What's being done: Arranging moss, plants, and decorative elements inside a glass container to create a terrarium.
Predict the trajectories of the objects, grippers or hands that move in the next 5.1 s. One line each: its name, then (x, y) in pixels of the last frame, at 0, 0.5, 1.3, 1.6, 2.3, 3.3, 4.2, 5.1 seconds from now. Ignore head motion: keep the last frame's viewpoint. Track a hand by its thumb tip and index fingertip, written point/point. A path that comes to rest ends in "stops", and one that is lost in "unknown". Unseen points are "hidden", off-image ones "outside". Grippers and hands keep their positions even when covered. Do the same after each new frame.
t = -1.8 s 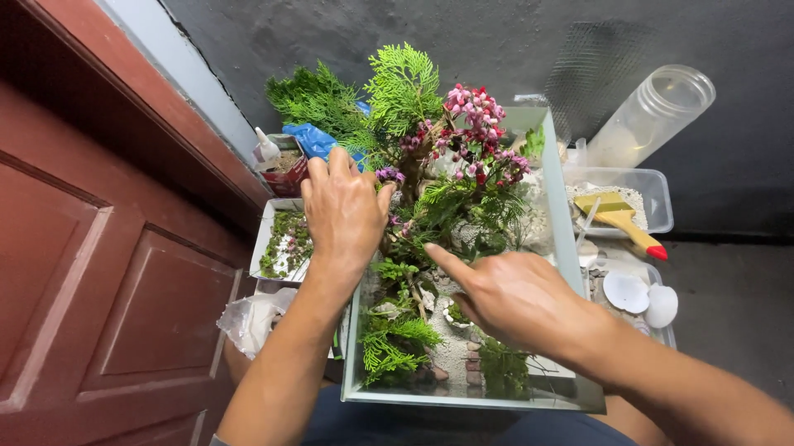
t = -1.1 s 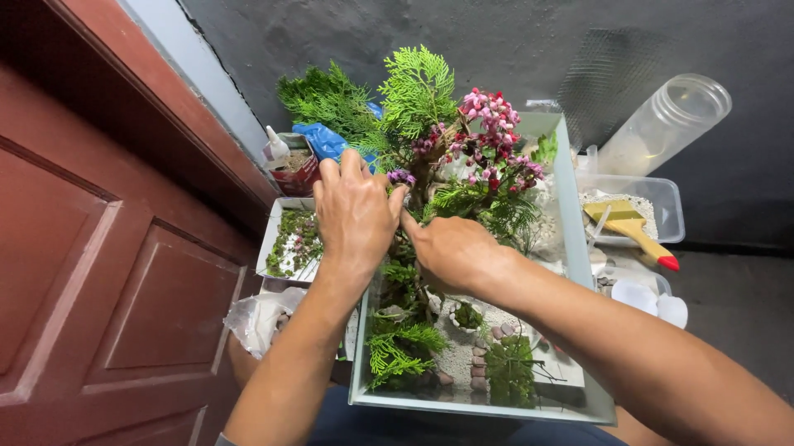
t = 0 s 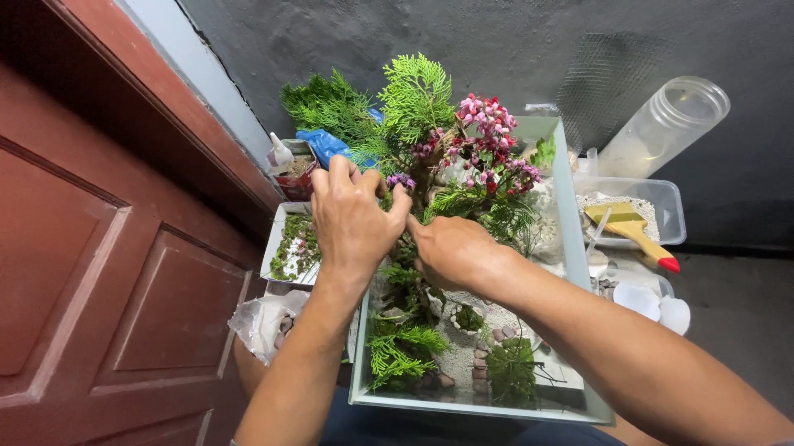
left hand: (398, 191)/(378, 201) (390, 195)/(376, 202) (403, 182)/(377, 194) (405, 170)/(373, 181) (339, 200)/(354, 208) (414, 364)/(418, 319) (426, 338)/(424, 324) (322, 253)/(316, 227)
right hand: (420, 261)/(418, 229) (419, 262)/(411, 217) (422, 263)/(415, 215) (423, 264)/(418, 218) (428, 260)/(420, 227) (632, 295)/(629, 254) (638, 272)/(631, 256) (489, 329)/(477, 284)

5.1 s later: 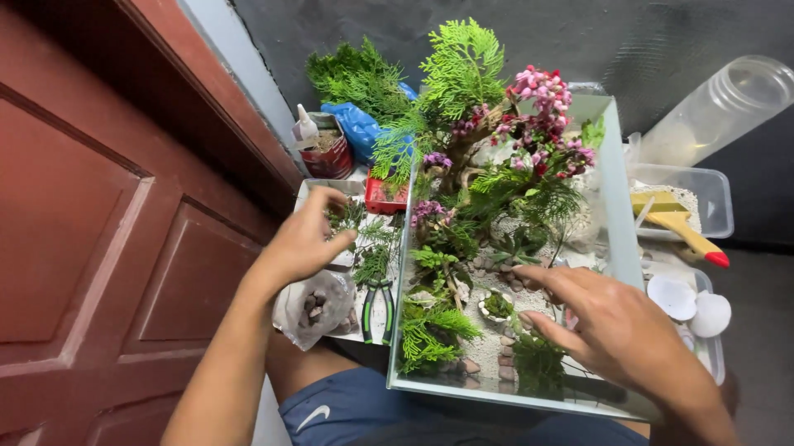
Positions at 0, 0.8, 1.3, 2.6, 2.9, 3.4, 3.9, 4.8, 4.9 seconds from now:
feathery dark green sprig: (375, 240) (373, 239) (371, 238) (362, 240) (364, 240) (387, 254) (349, 219) (364, 226) (364, 226)
left hand: (352, 233)/(346, 205) (380, 243)/(376, 249) (365, 218)/(357, 222) (337, 270)/(325, 262) (342, 265)/(317, 246) (372, 281)/(343, 258) (319, 218)/(308, 200) (374, 209)/(361, 195) (369, 208)/(361, 197)

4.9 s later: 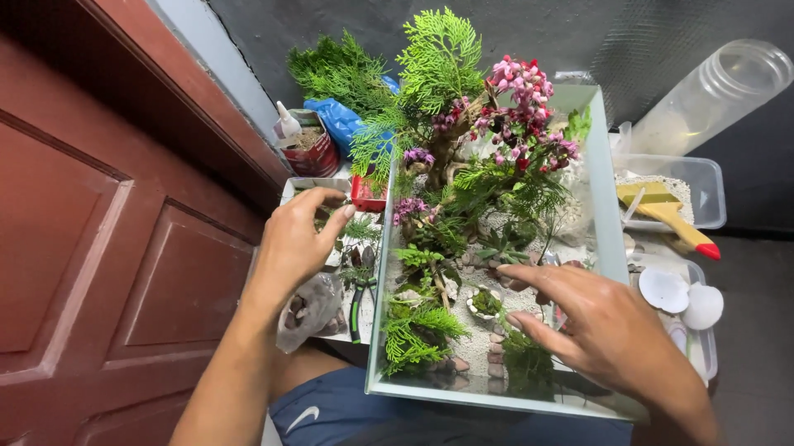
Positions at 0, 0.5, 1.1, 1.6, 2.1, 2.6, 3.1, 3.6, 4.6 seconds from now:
left hand: (351, 208)/(344, 196) (312, 220)/(310, 210) (309, 202)/(299, 210) (359, 270)/(363, 257) (387, 325)/(406, 290) (303, 227)/(313, 212) (319, 230)/(309, 227) (321, 237)/(312, 244) (303, 232)/(302, 232)
right hand: (518, 318)/(505, 269) (517, 318)/(503, 271) (523, 314)/(513, 266) (611, 259)/(606, 226) (636, 259)/(629, 236) (618, 258)/(608, 243) (625, 259)/(620, 240) (622, 260)/(616, 243) (610, 260)/(603, 243)

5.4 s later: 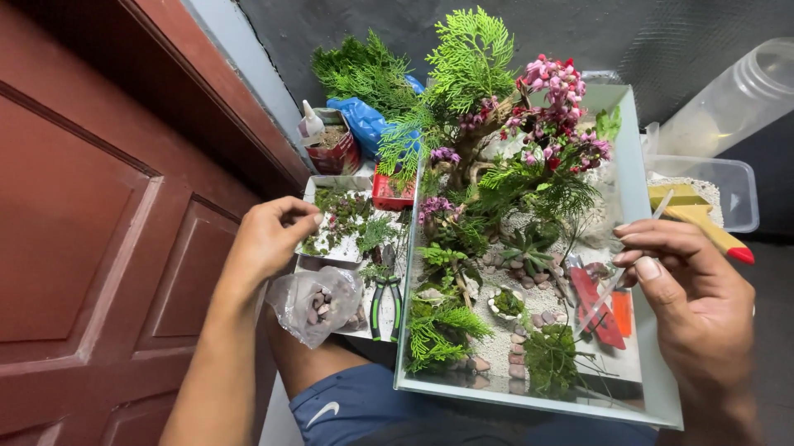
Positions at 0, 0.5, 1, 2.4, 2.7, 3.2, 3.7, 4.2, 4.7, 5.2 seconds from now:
thin wiry plant stem: (321, 211) (318, 208) (311, 199) (277, 225) (390, 268) (517, 275) (525, 277) (596, 230) (566, 242) hidden
left hand: (319, 217)/(319, 218) (303, 224)/(306, 226) (303, 222)/(303, 223) (281, 272)/(275, 262) (379, 289)/(381, 279) (500, 293)/(500, 279) (503, 293)/(502, 281) (509, 284)/(502, 240) (508, 281)/(501, 246) (511, 281)/(502, 249)
right hand: (640, 260)/(630, 244) (634, 257)/(623, 244) (495, 281)/(476, 244) (356, 227)/(343, 205) (435, 299)/(380, 205) (540, 287)/(527, 271) (557, 292)/(544, 274) (632, 223)/(623, 216) (592, 221)/(593, 245) (589, 229)/(592, 252)

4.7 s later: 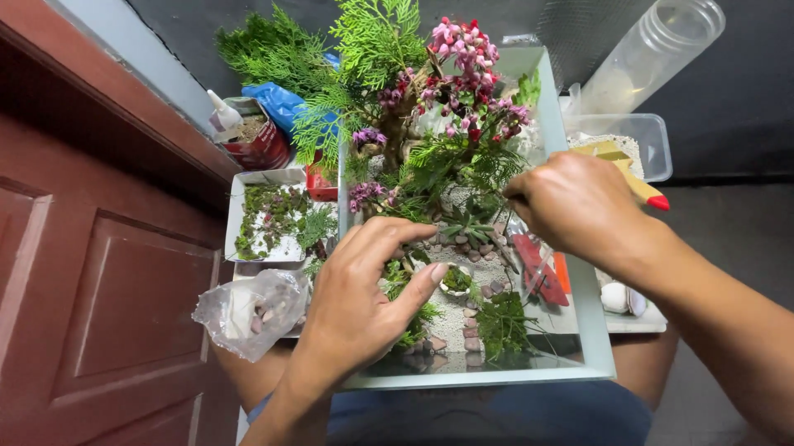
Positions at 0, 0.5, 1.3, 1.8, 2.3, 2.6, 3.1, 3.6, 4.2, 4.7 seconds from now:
right hand: (526, 193)/(531, 217) (526, 201)/(531, 223) (512, 206)/(519, 219) (526, 210)/(519, 219) (518, 207)/(519, 229) (517, 207)/(519, 229) (552, 200)/(550, 218) (564, 200)/(572, 194) (539, 223)/(533, 209) (635, 194)/(633, 179)

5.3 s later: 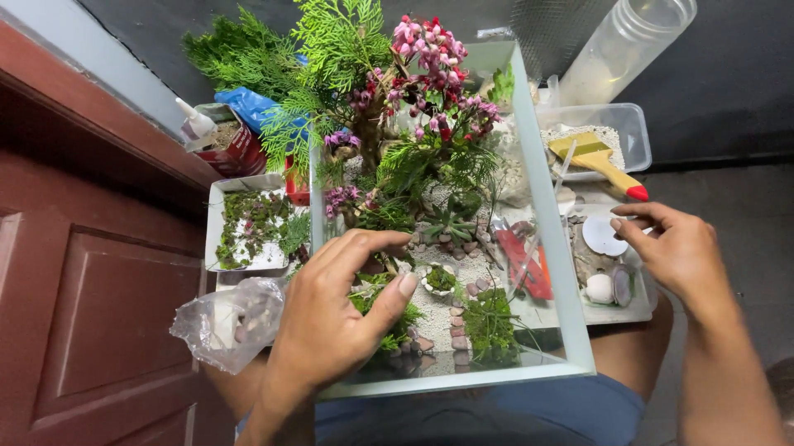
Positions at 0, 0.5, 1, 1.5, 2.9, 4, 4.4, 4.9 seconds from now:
right hand: (618, 224)/(618, 215) (645, 229)/(655, 215) (606, 236)/(630, 216) (629, 226)/(638, 224) (631, 245)/(634, 240) (634, 268)/(631, 252) (629, 292)/(627, 273) (626, 290)/(634, 272)

